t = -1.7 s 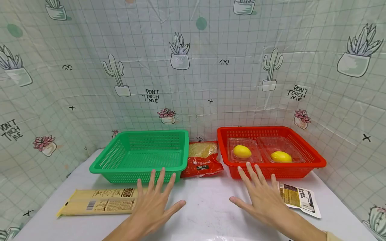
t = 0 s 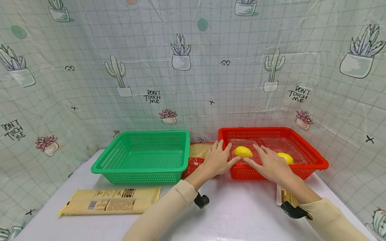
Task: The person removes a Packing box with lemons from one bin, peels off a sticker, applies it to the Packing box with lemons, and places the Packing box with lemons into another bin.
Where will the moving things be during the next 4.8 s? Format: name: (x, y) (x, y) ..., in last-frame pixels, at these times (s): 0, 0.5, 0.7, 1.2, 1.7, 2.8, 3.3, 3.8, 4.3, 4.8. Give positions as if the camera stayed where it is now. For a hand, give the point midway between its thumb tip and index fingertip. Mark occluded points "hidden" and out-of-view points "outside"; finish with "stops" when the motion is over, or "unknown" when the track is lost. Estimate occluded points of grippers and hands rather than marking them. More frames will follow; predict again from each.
clear plastic box with lemon: (245, 151) (245, 151) (245, 151) (247, 149) (248, 149) (250, 148) (248, 143) (243, 141) (238, 147) (233, 153)
left hand: (236, 150) (242, 150) (245, 150) (250, 149) (250, 153) (250, 149) (242, 138) (236, 135) (229, 138) (224, 149)
right hand: (249, 151) (251, 150) (251, 149) (251, 150) (252, 149) (255, 146) (254, 137) (254, 128) (253, 127) (247, 134)

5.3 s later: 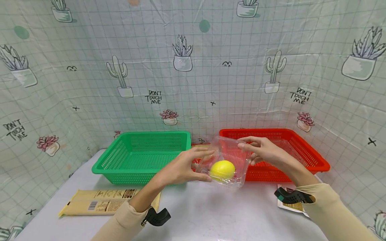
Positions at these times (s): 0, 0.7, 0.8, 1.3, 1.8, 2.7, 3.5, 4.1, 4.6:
clear plastic box with lemon: (224, 161) (215, 180) (213, 184) (209, 193) (209, 197) (209, 198) stops
left hand: (214, 164) (197, 182) (195, 184) (186, 187) (187, 186) (189, 186) (190, 184) (189, 188) (196, 222)
right hand: (239, 145) (237, 166) (237, 170) (234, 182) (234, 187) (234, 190) (236, 189) (236, 195) (224, 237)

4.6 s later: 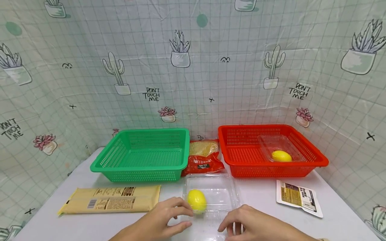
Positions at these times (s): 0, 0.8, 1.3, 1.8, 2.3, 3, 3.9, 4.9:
round black and yellow sticker: hidden hidden hidden hidden (213, 221) (215, 194) (209, 182) (209, 188)
left hand: (195, 219) outside outside outside outside (209, 191) (204, 179) (205, 184)
right hand: (223, 233) outside outside outside (218, 211) (219, 189) (217, 180) (215, 185)

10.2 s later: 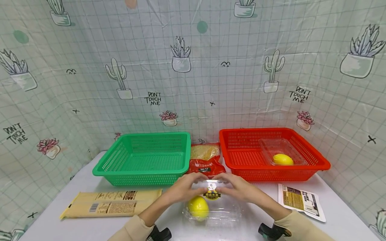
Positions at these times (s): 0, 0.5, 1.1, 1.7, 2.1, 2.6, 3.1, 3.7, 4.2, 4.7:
left hand: (210, 183) (209, 184) (210, 185) (211, 185) (212, 187) (204, 183) (190, 187) stops
right hand: (215, 184) (215, 185) (217, 186) (215, 185) (214, 188) (225, 184) (232, 191) (234, 191) (235, 191) (236, 188)

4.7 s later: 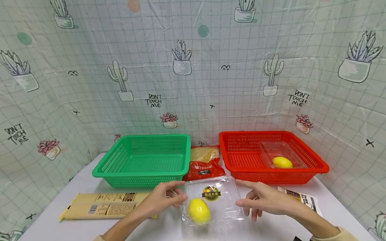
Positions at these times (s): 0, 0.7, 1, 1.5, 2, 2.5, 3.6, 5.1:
clear plastic box with lemon: (212, 200) (207, 176) (201, 169) (188, 161) (176, 155) (170, 150) (164, 152) (168, 156)
round black and yellow sticker: (211, 193) (206, 169) (199, 163) (186, 153) (177, 147) (169, 142) (163, 147) (167, 152)
left hand: (188, 188) (183, 165) (177, 158) (166, 151) (159, 149) (156, 147) (155, 153) (159, 161)
right hand: (236, 190) (233, 169) (225, 164) (212, 153) (201, 145) (192, 135) (182, 138) (181, 141)

